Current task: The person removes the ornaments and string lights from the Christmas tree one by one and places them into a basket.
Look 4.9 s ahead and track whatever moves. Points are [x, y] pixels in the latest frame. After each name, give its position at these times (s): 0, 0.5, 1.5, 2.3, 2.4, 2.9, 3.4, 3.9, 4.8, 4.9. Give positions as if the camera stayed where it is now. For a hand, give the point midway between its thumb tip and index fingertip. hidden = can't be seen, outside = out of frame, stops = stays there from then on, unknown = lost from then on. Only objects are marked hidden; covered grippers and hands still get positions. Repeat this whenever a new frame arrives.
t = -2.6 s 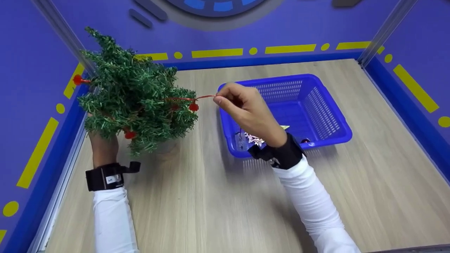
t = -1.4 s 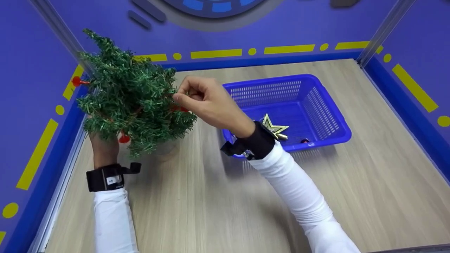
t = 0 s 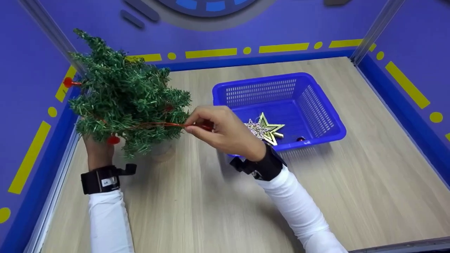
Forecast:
small green Christmas tree: [127, 100] [126, 100] [130, 100] [131, 101] [131, 101] [132, 101] [142, 98] [144, 96] stops
red string lights with battery box: [172, 125] [175, 123] [183, 115] [186, 113] [185, 112] [187, 111] [191, 109] stops
left hand: [102, 111] [106, 108] [84, 122] unknown
right hand: [189, 132] [195, 130] [203, 119] [208, 115] [208, 116] [210, 114] [214, 119] [214, 118] [230, 106] [228, 106]

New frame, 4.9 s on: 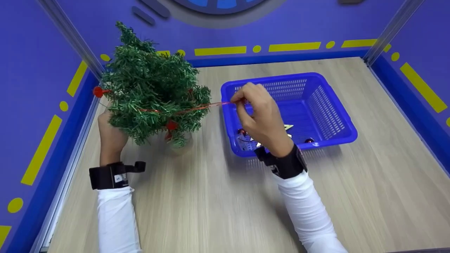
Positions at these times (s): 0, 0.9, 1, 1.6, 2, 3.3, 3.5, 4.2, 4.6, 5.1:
red string lights with battery box: [200, 107] [203, 114] [203, 114] [203, 113] [203, 113] [202, 114] [202, 114] [199, 105] [190, 124] [183, 129]
left hand: [133, 111] [131, 116] [132, 117] [132, 115] [130, 115] [132, 113] [131, 114] [123, 116] [113, 104] [108, 94]
right hand: [237, 105] [237, 134] [244, 138] [250, 142] [248, 145] [264, 139] [244, 128] [215, 121] [205, 135] [198, 141]

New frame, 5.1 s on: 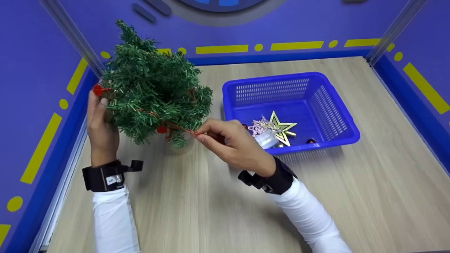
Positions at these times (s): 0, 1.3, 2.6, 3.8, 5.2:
red string lights with battery box: [184, 129] [187, 122] [188, 125] [196, 122] [182, 152]
left hand: [109, 93] [102, 91] [112, 106] [133, 111] [121, 106]
right hand: [200, 142] [205, 134] [218, 137] [220, 134] [205, 155]

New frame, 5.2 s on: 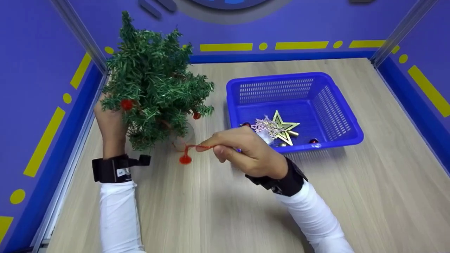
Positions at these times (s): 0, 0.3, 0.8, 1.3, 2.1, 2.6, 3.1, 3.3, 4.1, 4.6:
red string lights with battery box: [186, 148] [197, 137] [193, 128] [198, 110] [201, 111] [197, 113] [196, 112] [192, 113] [188, 127] [190, 122]
left hand: [125, 101] [126, 104] [127, 102] [134, 105] [123, 98] [138, 110] [137, 113] [136, 116] [123, 94] [126, 107]
right hand: [210, 151] [219, 138] [231, 143] [230, 123] [230, 121] [215, 135] [218, 124] [214, 122] [202, 137] [206, 133]

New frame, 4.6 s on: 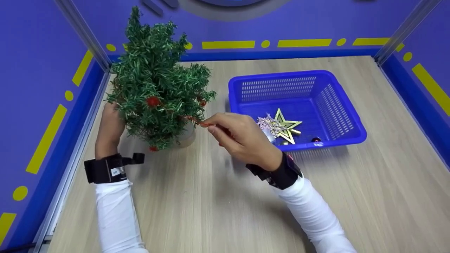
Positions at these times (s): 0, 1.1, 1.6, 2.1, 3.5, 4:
red string lights with battery box: [191, 119] [190, 111] [189, 117] [194, 107] [198, 120] [202, 120]
left hand: [128, 104] [120, 96] [123, 109] [126, 110] [129, 112] [125, 111]
right hand: [208, 130] [215, 122] [210, 133] [220, 125] [223, 126] [246, 123]

